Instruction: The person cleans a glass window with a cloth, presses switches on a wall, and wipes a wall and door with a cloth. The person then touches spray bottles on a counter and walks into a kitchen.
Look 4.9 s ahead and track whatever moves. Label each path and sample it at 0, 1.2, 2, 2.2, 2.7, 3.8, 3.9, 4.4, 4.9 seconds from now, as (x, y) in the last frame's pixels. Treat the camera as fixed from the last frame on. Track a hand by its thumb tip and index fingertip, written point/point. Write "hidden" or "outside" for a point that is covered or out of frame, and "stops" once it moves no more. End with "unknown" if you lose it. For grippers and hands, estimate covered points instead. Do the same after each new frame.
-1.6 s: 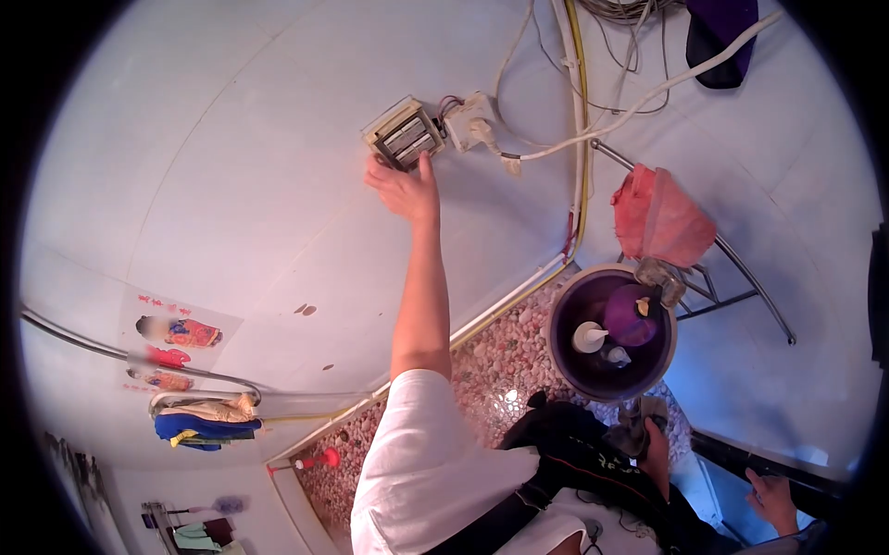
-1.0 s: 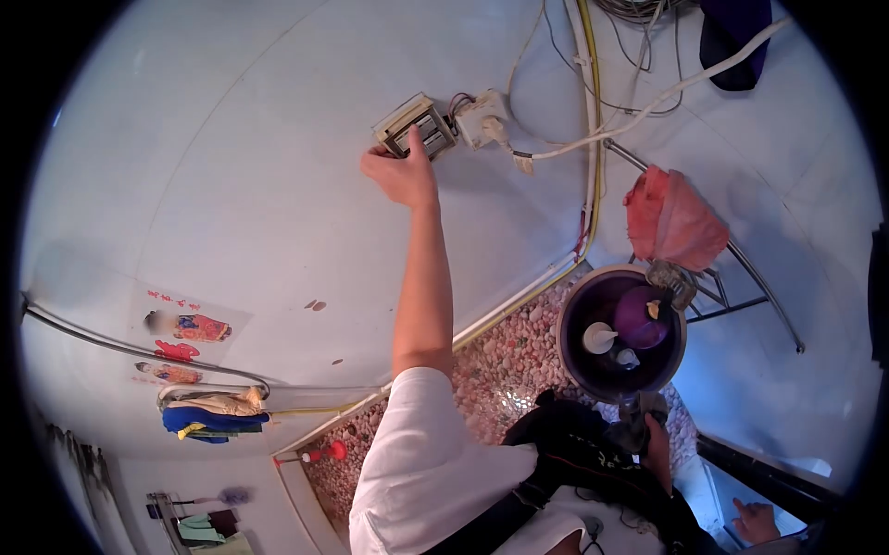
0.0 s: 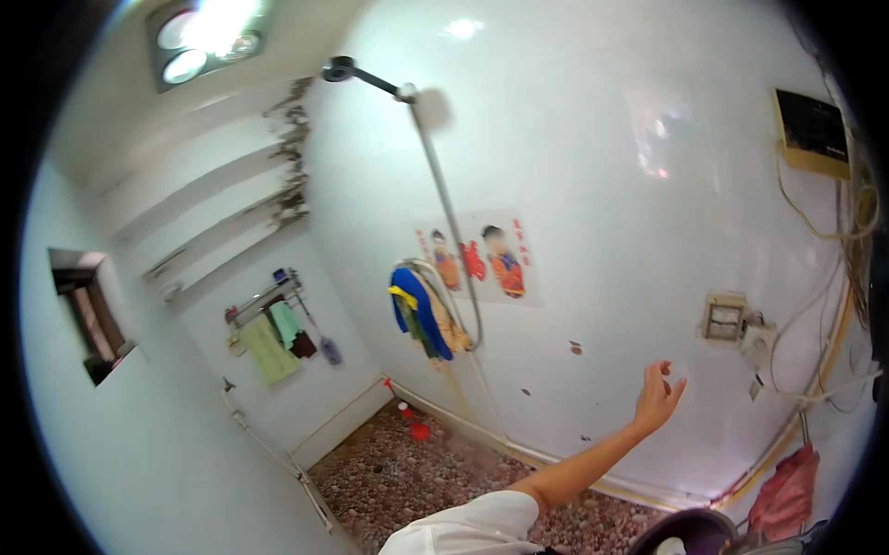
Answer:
left hand: (682, 376)/(667, 359) (725, 399)/(722, 392) (728, 373)/(727, 339) (731, 364)/(729, 326) (729, 365)/(727, 326) (719, 374)/(725, 334) (720, 374)/(725, 333) (718, 373)/(722, 337) (723, 367)/(721, 333)
right hand: (654, 543)/(648, 540) outside outside outside outside outside outside outside outside

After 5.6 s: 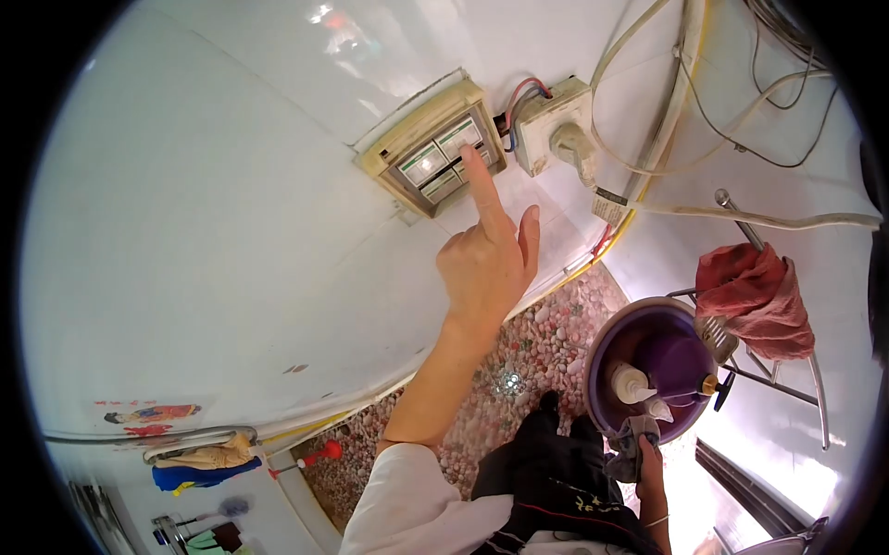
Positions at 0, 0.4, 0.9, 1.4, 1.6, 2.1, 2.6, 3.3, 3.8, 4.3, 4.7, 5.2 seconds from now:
grey and blue patterned cloth: (631, 448) (651, 441) (668, 444) (664, 445) (662, 444) (658, 444) (662, 443) (659, 442) (648, 455) (582, 517) outside outside
left hand: (528, 210)/(459, 156) (530, 208)/(451, 153) (521, 202)/(440, 149) (486, 222)/(412, 181) (484, 225)/(414, 180) (484, 225)/(415, 180) (473, 246)/(416, 195) (469, 240)/(422, 192) (550, 417)/(512, 395) outside outside outside
right hand: (643, 434)/(636, 428) (665, 429)/(657, 420) (683, 431)/(673, 423) (677, 431)/(669, 424) (675, 430)/(668, 421) (672, 430)/(664, 421) (672, 432)/(664, 423) (671, 431)/(664, 422) (656, 437)/(646, 433) (559, 507)/(547, 510) outside outside

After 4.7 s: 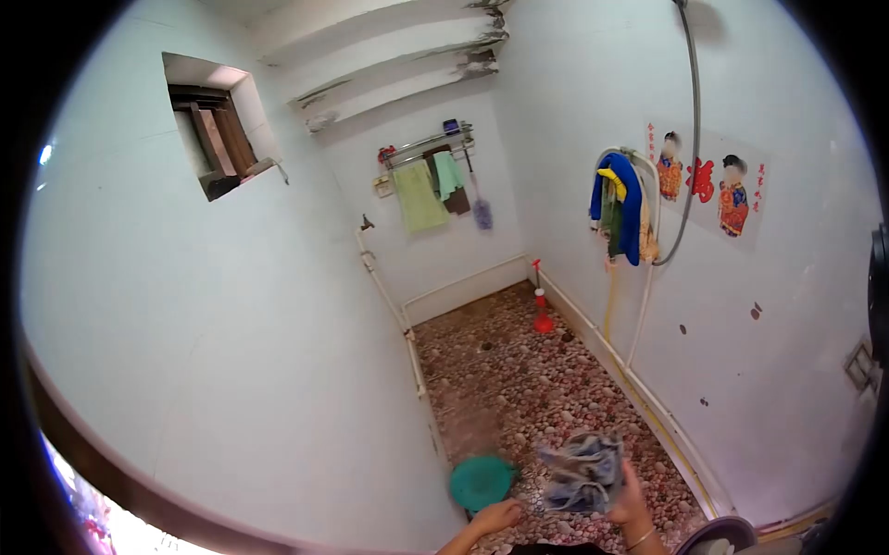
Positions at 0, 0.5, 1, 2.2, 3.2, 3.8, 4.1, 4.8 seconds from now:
grey and blue patterned cloth: (583, 473) (540, 491) (602, 479) (553, 544) (550, 531) (561, 544) (568, 544) (574, 533)
left hand: (520, 506)/(522, 498) (481, 521)/(481, 520) (519, 508)/(520, 501) unknown
right hand: (623, 456)/(596, 453) (548, 460)/(538, 473) (593, 448)/(584, 464) (552, 516)/(539, 529) (557, 514)/(545, 526) (564, 515)/(551, 527) (572, 518)/(558, 529) (587, 497)/(573, 506)

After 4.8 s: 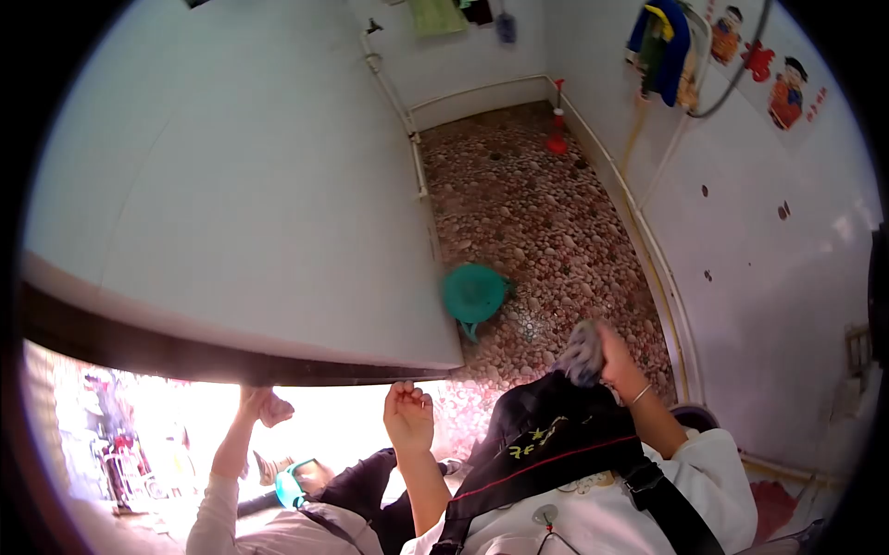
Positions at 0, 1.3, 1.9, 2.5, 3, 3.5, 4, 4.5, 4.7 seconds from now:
grey and blue patterned cloth: (582, 354) (457, 413) (455, 435) (457, 441) (463, 427) (464, 402) (493, 375) (511, 318) (504, 298)
left hand: (393, 383)/(398, 385) (416, 404)/(434, 395) (416, 427)/(426, 423) (419, 439)/(434, 430) (473, 415)/(463, 405) (465, 393)/(466, 389) (476, 360)/(482, 364) (497, 303)/(507, 297) (491, 281)/(499, 278)
right hand: (601, 315)/(586, 321) (517, 351)/(515, 340) (515, 387)/(513, 376) (536, 391)/(533, 381) (550, 388)/(549, 377) (567, 371)/(567, 362) (627, 331)/(629, 332) (619, 322)/(621, 321) (616, 317)/(619, 318)

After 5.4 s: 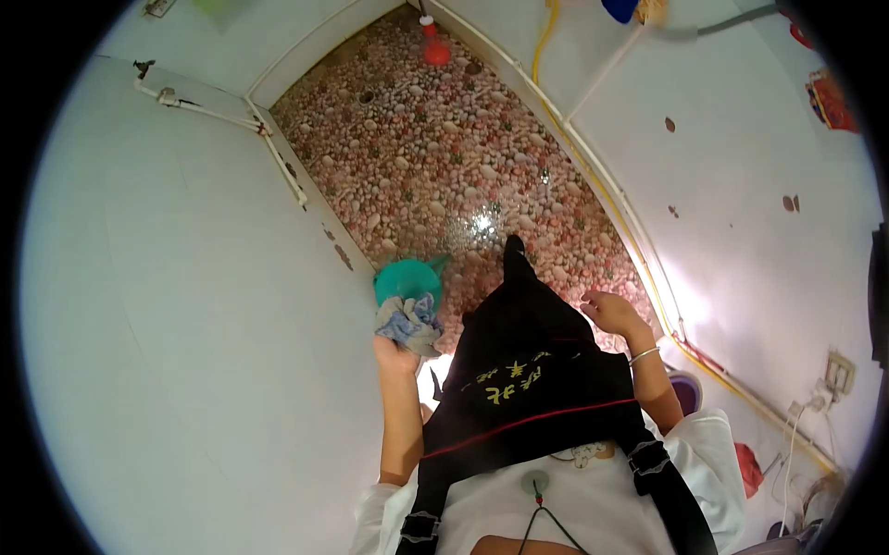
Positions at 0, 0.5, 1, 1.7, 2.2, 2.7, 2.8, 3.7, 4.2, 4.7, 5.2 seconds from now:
grey and blue patterned cloth: (410, 323) (455, 183) (449, 113) (580, 72) hidden hidden hidden (807, 196) (610, 296) (608, 120) (657, 205)
left hand: (390, 304)/(396, 303) (431, 163)/(442, 153) (431, 81)/(459, 79) (551, 39)/(565, 54) (564, 49)/(571, 61) (616, 62)/(619, 74) (628, 59)/(626, 67) (631, 87)/(635, 98) (578, 76)/(580, 88) (598, 138)/(605, 150) (636, 234)/(635, 217)
right hand: (585, 303)/(586, 295) (628, 189)/(629, 187) (597, 163)/(598, 159) (610, 73)/(609, 67) unknown

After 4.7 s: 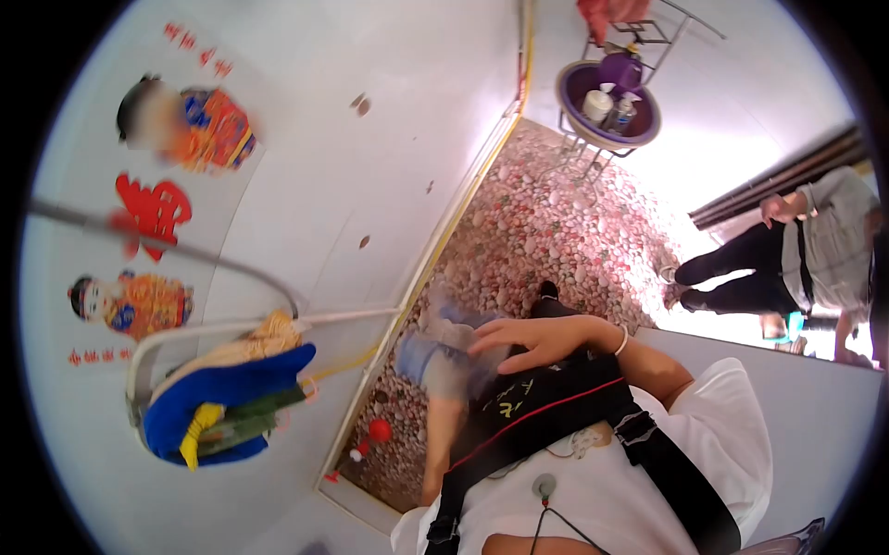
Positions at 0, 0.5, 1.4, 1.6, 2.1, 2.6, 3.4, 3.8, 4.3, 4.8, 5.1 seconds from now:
grey and blue patterned cloth: (444, 357) (494, 287) (430, 361) (423, 390) (434, 414) (482, 453) (482, 540) outside outside outside outside
left hand: (452, 343)/(456, 329) (530, 296)/(514, 299) (424, 348)/(417, 345) (418, 377)/(411, 378) (420, 407)/(420, 416) (475, 466)/(465, 455) outside outside unknown
right hand: (503, 356)/(483, 341) (593, 280)/(592, 270) (511, 301)/(506, 291) (478, 322)/(473, 316) (399, 315)/(393, 313) (429, 404)/(427, 403) (470, 547)/(489, 548) outside outside outside outside

